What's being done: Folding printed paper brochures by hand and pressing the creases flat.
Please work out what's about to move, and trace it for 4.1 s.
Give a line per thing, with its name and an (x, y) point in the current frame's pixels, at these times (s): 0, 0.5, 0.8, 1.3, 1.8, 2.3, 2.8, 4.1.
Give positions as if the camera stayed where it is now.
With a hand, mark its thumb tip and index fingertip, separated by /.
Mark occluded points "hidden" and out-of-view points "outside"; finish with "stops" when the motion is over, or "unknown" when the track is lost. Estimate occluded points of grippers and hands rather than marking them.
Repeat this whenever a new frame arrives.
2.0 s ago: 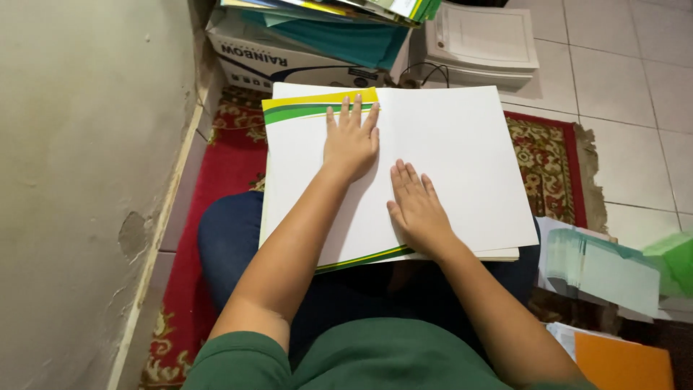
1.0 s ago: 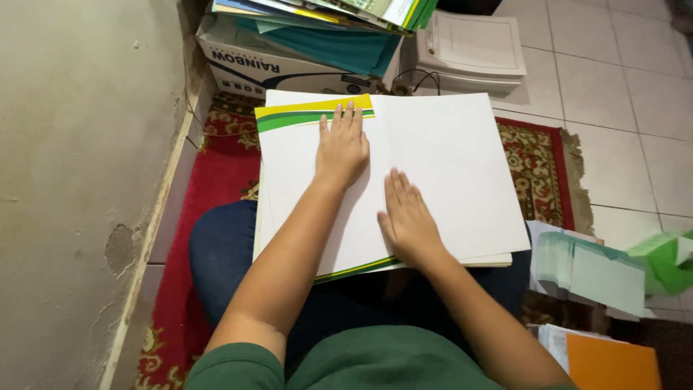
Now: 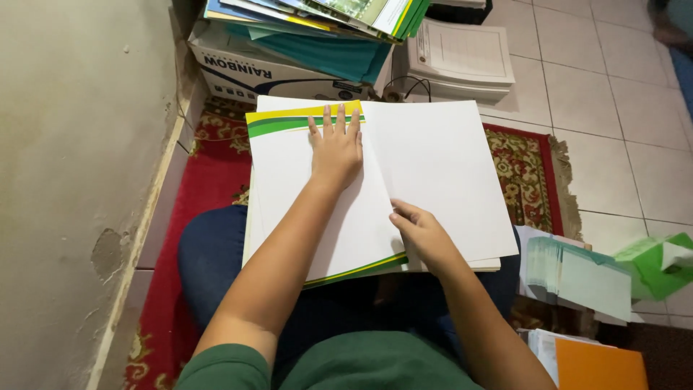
white brochure with green and yellow stripes: (319, 195) (386, 95) outside outside outside outside outside hidden
white brochure with green and yellow stripes: (433, 184) (433, 184) (433, 184) (433, 184) (433, 184) (433, 184) (373, 187) (329, 185)
left hand: (358, 134)/(358, 112) (280, 90)/(288, 77) (326, 106)/(331, 119) (335, 110)/(333, 125) (311, 100)/(330, 85) (414, 155)/(428, 138) (386, 172)/(383, 144) (264, 119)/(284, 118)
right hand: (394, 218)/(394, 205) (475, 153)/(468, 162) outside (365, 19)/(359, 14) (313, 123)/(310, 89) (377, 199)/(411, 146) (478, 214)/(500, 201) (381, 214)/(388, 182)

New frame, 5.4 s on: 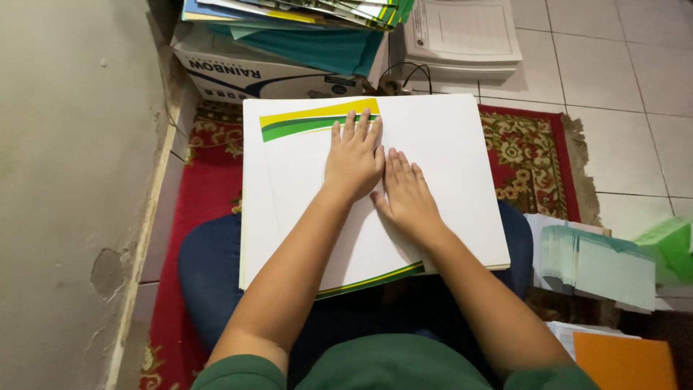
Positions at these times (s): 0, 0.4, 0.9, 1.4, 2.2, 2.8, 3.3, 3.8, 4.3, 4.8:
left hand: (380, 149)/(379, 121) (378, 147)/(379, 121) (380, 138)/(370, 118) (375, 138)/(365, 116) (374, 137)/(363, 115) (374, 132)/(360, 114) (372, 133)/(361, 113) (373, 135)/(361, 113) (380, 130)/(360, 112) (376, 137)/(364, 118)
right hand: (372, 191)/(386, 158) (383, 207)/(391, 172) (372, 157)/(373, 119) (385, 198)/(388, 163) (374, 183)/(376, 145) (363, 136)/(360, 100) (371, 175)/(374, 140) (383, 203)/(389, 170) (367, 138)/(373, 105) (391, 237)/(397, 200)

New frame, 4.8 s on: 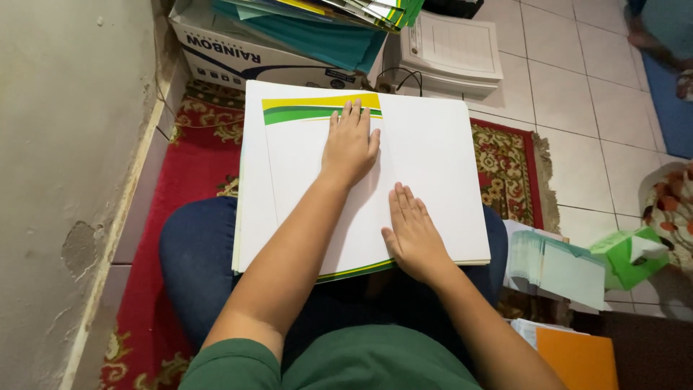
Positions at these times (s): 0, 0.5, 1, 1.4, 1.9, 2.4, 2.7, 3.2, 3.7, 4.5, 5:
left hand: (378, 130)/(367, 111) (380, 124)/(363, 103) (366, 130)/(364, 106) (362, 135)/(366, 109) (376, 124)/(364, 106) (383, 151)/(381, 124) (383, 148)/(380, 118) (381, 107)/(363, 79) (365, 132)/(354, 104) (356, 131)/(350, 104) (359, 128)/(351, 102)
right hand: (383, 228)/(392, 193) (361, 134)/(363, 98) (378, 227)/(383, 190) (373, 203)/(381, 169) (360, 140)/(363, 104) (379, 210)/(393, 179) (380, 204)/(393, 174) (382, 207)/(398, 175) (375, 186)/(382, 158) (375, 184)/(380, 153) (367, 140)/(369, 108)

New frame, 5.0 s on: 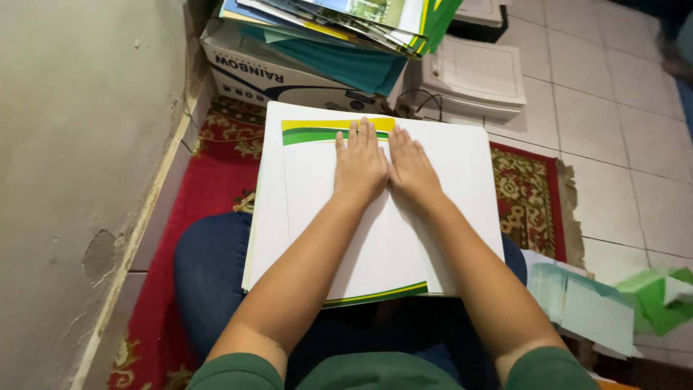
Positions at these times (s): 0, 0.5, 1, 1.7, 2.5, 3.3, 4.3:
left hand: (380, 151)/(372, 125) (378, 150)/(370, 126) (389, 158)/(386, 130) (387, 145)/(380, 120) (384, 141)/(375, 119) (399, 144)/(397, 121) (386, 145)/(381, 123)
right hand: (387, 163)/(390, 131) (386, 170)/(391, 139) (395, 260)/(402, 223) (397, 244)/(402, 208) (387, 202)/(396, 170) (392, 237)/(401, 204) (387, 155)/(388, 126)

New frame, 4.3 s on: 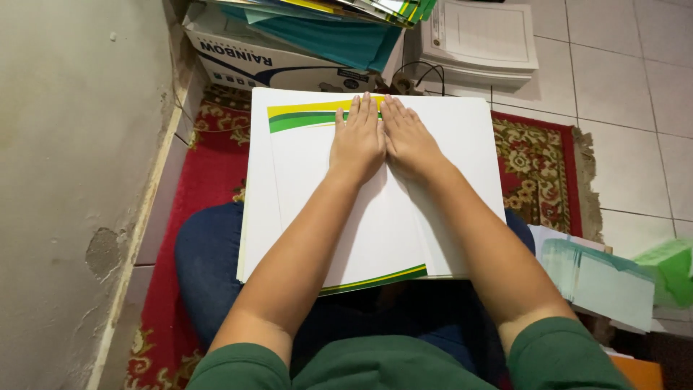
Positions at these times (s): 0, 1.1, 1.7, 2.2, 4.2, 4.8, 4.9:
white brochure with green and yellow stripes: (340, 191) (348, 193) (404, 126) (389, 150) outside stops
left hand: (381, 125)/(374, 101) (385, 121)/(389, 103) (423, 173)/(418, 209) (367, 179)/(373, 195) (379, 119)/(364, 138) (372, 113)/(363, 135) (370, 110)/(365, 117)
right hand: (382, 135)/(382, 103) (425, 208)/(417, 199) (455, 222)/(484, 177) (457, 220)/(426, 231) outside (435, 5)/outside (412, 44)/(411, 26)

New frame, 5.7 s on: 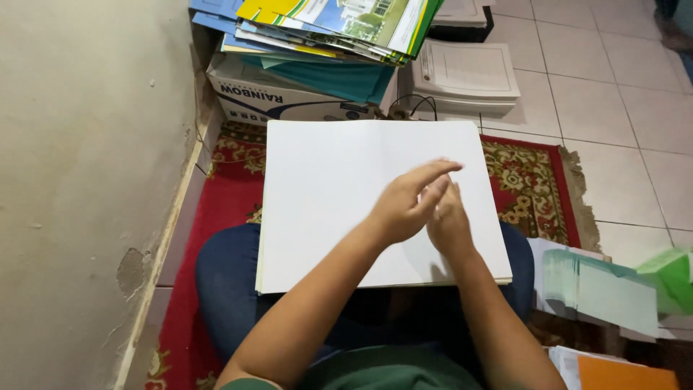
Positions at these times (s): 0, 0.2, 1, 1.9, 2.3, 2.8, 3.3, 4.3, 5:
white brochure with green and yellow stripes: (379, 200) (379, 200) (383, 205) (386, 205) (395, 201) (341, 194) (353, 218) (346, 220) (345, 220)
left hand: (444, 185)/(452, 161) (416, 201)/(412, 172) (410, 195)/(404, 172) (402, 195)/(401, 172) (397, 180)/(396, 163) (296, 163)/(325, 150) (314, 218)/(300, 191) (392, 174)/(394, 148) (398, 166)/(389, 144)
right hand: (427, 195)/(428, 178) (447, 221)/(462, 201) (486, 218)/(501, 213) (513, 220)/(503, 196) (444, 225)/(440, 195) (398, 236)/(395, 203) (409, 232)/(414, 202) (395, 233)/(402, 201) (385, 208)/(391, 176)

